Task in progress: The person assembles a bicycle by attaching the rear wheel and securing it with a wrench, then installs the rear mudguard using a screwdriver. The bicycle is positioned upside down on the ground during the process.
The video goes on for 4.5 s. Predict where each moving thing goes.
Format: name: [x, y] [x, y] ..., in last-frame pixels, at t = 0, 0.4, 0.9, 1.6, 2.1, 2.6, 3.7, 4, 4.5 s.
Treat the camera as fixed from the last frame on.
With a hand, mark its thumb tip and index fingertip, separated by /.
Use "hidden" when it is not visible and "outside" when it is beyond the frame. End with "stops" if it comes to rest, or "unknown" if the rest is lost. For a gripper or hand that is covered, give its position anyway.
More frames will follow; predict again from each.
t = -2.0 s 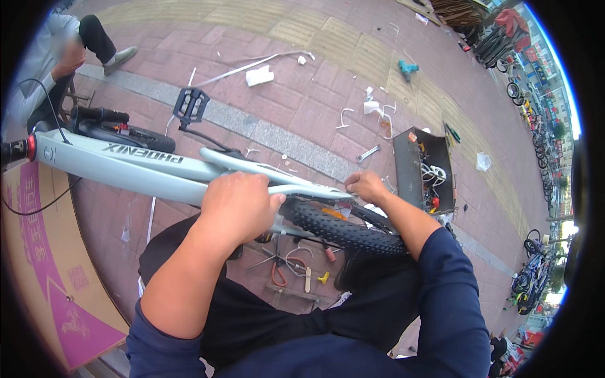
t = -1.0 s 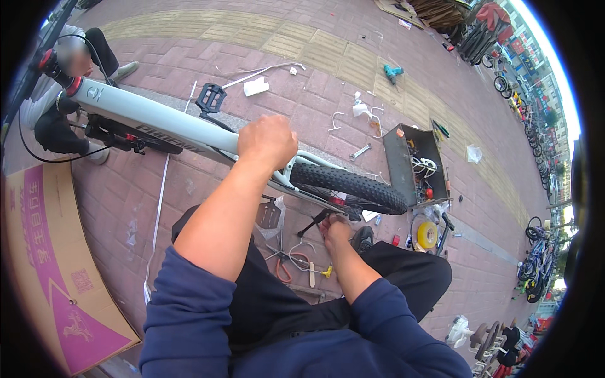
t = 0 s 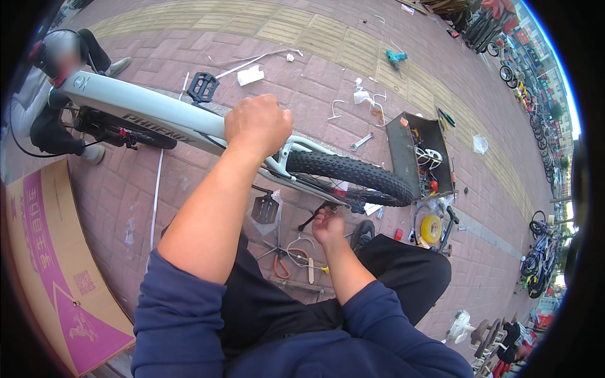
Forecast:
pale grey-green bicycle: [213, 130] [219, 130] [226, 127] [227, 130] [218, 131] [215, 134] [197, 127] [201, 127] [205, 142]
left hand: [283, 111]/[271, 112] [287, 116]/[273, 111] [293, 119]/[278, 120] [290, 122]/[276, 125] stops
right hand: [340, 208]/[328, 207] [340, 208]/[330, 207] [343, 205]/[333, 206] [343, 205]/[334, 206] [340, 206]/[333, 209] [341, 207]/[332, 207] [273, 215]/[274, 217] [267, 207]/[269, 204] [279, 219]/[276, 217]

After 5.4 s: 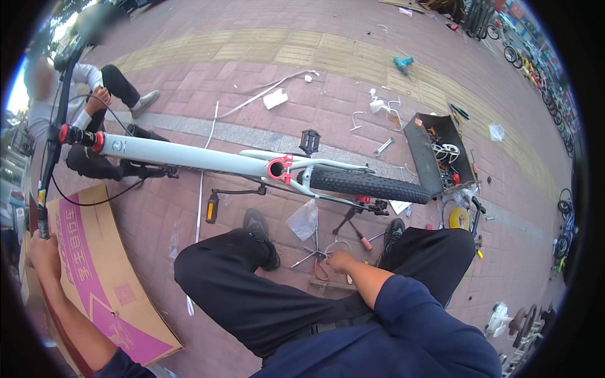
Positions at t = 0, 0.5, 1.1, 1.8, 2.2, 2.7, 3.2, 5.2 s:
black plastic mudguard: hidden hidden hidden [409, 273] [410, 278] [448, 258] [390, 230] [460, 223]
long clear plastic bag: hidden hidden hidden [412, 267] [411, 277] [443, 273] [414, 217] [323, 259]
left hand: [50, 235]/[46, 235] [51, 212]/[40, 208] [255, 306]/[248, 305] [209, 267]/[216, 264] [230, 217]/[236, 212] [282, 227]/[258, 198] [364, 170]/[320, 128] [230, 214]/[237, 208]
right hand: [321, 262]/[329, 260] [345, 214]/[346, 212] [466, 220]/[463, 220] [388, 303]/[391, 304] [394, 300]/[403, 302] [438, 286]/[438, 286] [431, 249]/[433, 249] [438, 236]/[429, 232]

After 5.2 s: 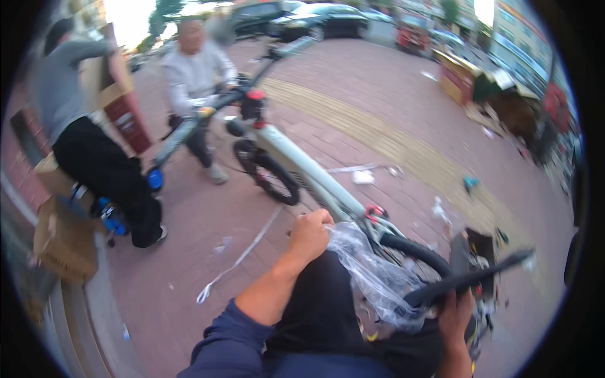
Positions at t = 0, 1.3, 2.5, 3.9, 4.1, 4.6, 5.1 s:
black plastic mudguard: [468, 277] [429, 253] [395, 282] [423, 238] [427, 236] [429, 205] [429, 202]
long clear plastic bag: [373, 274] [374, 307] stops
left hand: [321, 226]/[327, 225] [422, 249]/[430, 224] [412, 263]/[419, 240] [379, 266]/[381, 254] [392, 259]/[400, 270] [393, 275]/[400, 269] [395, 273]/[402, 271]
right hand: [451, 282]/[445, 283] [433, 251]/[425, 253] [417, 256]/[418, 252] [394, 266]/[392, 265] [399, 273]/[397, 268] [407, 269]/[409, 265] [400, 274]/[403, 268]

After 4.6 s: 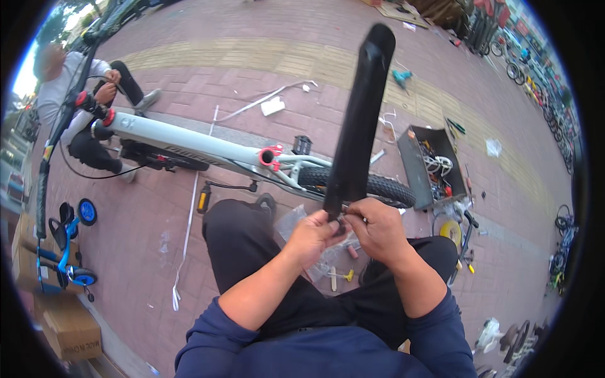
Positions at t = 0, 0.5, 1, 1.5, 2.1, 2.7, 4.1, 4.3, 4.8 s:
black plastic mudguard: [359, 123] [358, 120] [320, 113] [336, 118] [346, 110] [349, 110] [344, 119] [338, 122] [346, 150]
left hand: [337, 223]/[344, 213] [339, 220]/[348, 214] [336, 214]/[345, 205] [336, 219]/[343, 215] [331, 214]/[342, 206] [327, 211]/[337, 206] [332, 212]/[337, 213] [333, 212]/[338, 210] [334, 227]/[338, 222]
right hand: [351, 217]/[352, 211] [345, 222]/[346, 213] [346, 223]/[346, 215] [343, 223]/[345, 213] [341, 227]/[339, 217] [341, 218]/[337, 208] [335, 211]/[336, 207] [337, 213]/[335, 209] [334, 218]/[332, 220]

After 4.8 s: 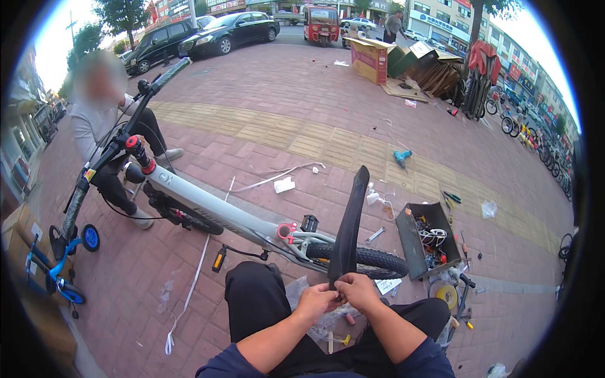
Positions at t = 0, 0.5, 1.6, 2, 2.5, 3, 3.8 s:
black plastic mudguard: [350, 227] [349, 226] [334, 225] [340, 212] [384, 221] [398, 223] [400, 226]
small silver bolt: hidden hidden hidden hidden hidden [330, 288] [297, 263]
left hand: [337, 292]/[340, 288] [339, 294]/[343, 289] [325, 293]/[332, 290] [327, 288]/[332, 279] [336, 292]/[345, 284] [331, 285]/[333, 281] [294, 265]/[295, 264]
right hand: [337, 284]/[335, 286] [340, 284]/[340, 285] [330, 287]/[332, 289] [381, 270]/[369, 262] [372, 258]/[369, 259] [371, 259]/[366, 255] [377, 256]/[372, 253]

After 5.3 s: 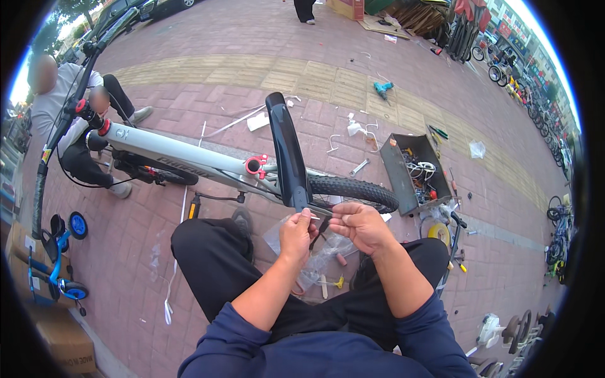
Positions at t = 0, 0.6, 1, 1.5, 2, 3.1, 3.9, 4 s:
black plastic mudguard: [288, 156] [286, 155] [288, 158] [288, 159] [300, 151] [372, 150] stops
left hand: [305, 208]/[314, 217] [306, 210]/[314, 219] [309, 211]/[316, 220] [306, 211]/[315, 220] [314, 217]/[319, 225] [275, 179]/[279, 183] [269, 177]/[281, 181] [262, 179]/[283, 180]
right hand: [342, 215]/[336, 207] [337, 216]/[331, 211] [325, 216]/[321, 216] [316, 223]/[315, 216] [315, 228]/[315, 217] [360, 190]/[353, 190] stops

